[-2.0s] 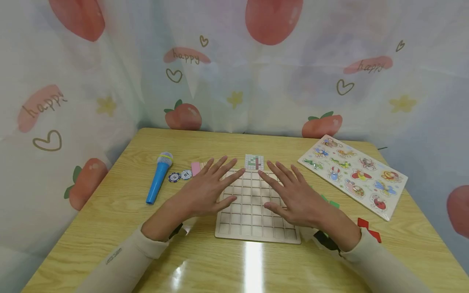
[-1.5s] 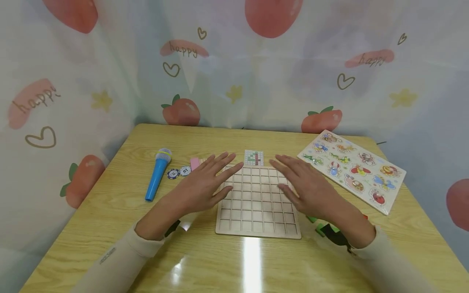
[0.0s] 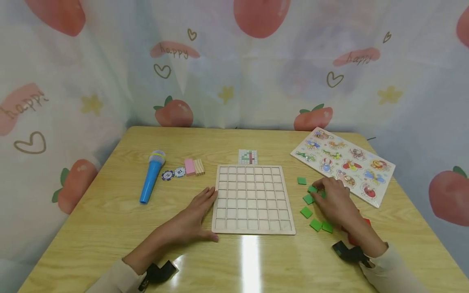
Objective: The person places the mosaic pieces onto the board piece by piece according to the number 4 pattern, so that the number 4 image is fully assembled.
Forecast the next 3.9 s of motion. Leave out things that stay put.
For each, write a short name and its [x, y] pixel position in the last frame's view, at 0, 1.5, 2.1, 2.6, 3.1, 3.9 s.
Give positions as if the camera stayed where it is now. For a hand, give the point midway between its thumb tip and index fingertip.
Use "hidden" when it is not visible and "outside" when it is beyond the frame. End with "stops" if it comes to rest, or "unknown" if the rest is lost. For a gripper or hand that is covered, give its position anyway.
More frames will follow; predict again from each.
green square mosaic tile: [312, 190] [257, 171] stops
right hand: [314, 191] [259, 172] [291, 172] [316, 188] [311, 198] [309, 202]

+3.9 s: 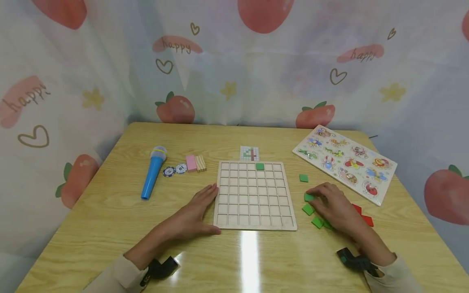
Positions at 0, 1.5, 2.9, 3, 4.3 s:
green square mosaic tile: [309, 197] [250, 174] stops
light green square mosaic tile: [308, 209] [308, 209] [308, 209] [308, 209] [267, 184]
right hand: [311, 199] [252, 176] [312, 209] [311, 210] [272, 189]

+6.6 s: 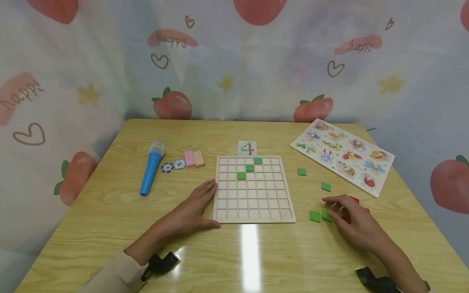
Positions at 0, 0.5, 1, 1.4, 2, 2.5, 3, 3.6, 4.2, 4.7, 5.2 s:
light green square mosaic tile: [327, 216] [327, 216] [324, 211] [297, 198] [245, 187] [232, 185] stops
right hand: [326, 208] [328, 220] [324, 213] [299, 202] [246, 191] [233, 189] [232, 187] [233, 189] [255, 184] [316, 186] [333, 181]

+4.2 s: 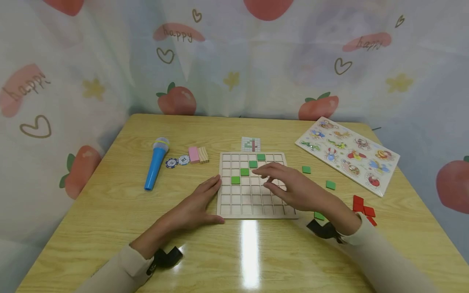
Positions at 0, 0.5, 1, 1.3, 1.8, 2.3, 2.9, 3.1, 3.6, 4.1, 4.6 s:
green square mosaic tile: [331, 185] [331, 185] [331, 185] [330, 185] [324, 183] [272, 188] [238, 190] stops
right hand: [261, 181] [322, 185] [338, 180] [334, 185] [327, 186] [277, 190] [239, 194] [238, 194] [237, 194] [287, 184] [323, 200]

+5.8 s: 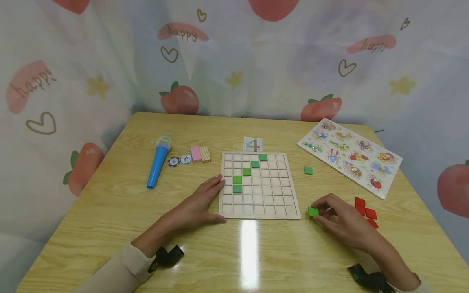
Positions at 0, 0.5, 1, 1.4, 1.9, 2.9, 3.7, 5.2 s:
light green square mosaic tile: [313, 212] [268, 197] [248, 189] stops
green square mosaic tile: [309, 171] [309, 171] [309, 171] [309, 171] [309, 171] [308, 169] [297, 176] [257, 188]
right hand: [315, 215] [271, 202] [251, 194] [248, 195] [307, 158] [313, 170] [302, 180] [292, 187]

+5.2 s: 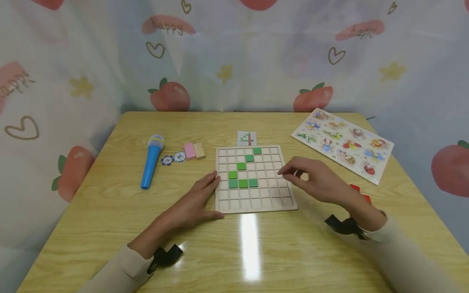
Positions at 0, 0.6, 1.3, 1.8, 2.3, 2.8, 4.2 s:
right hand: [287, 178] [395, 190] [363, 191] [358, 193] [359, 192] [357, 190] [361, 188]

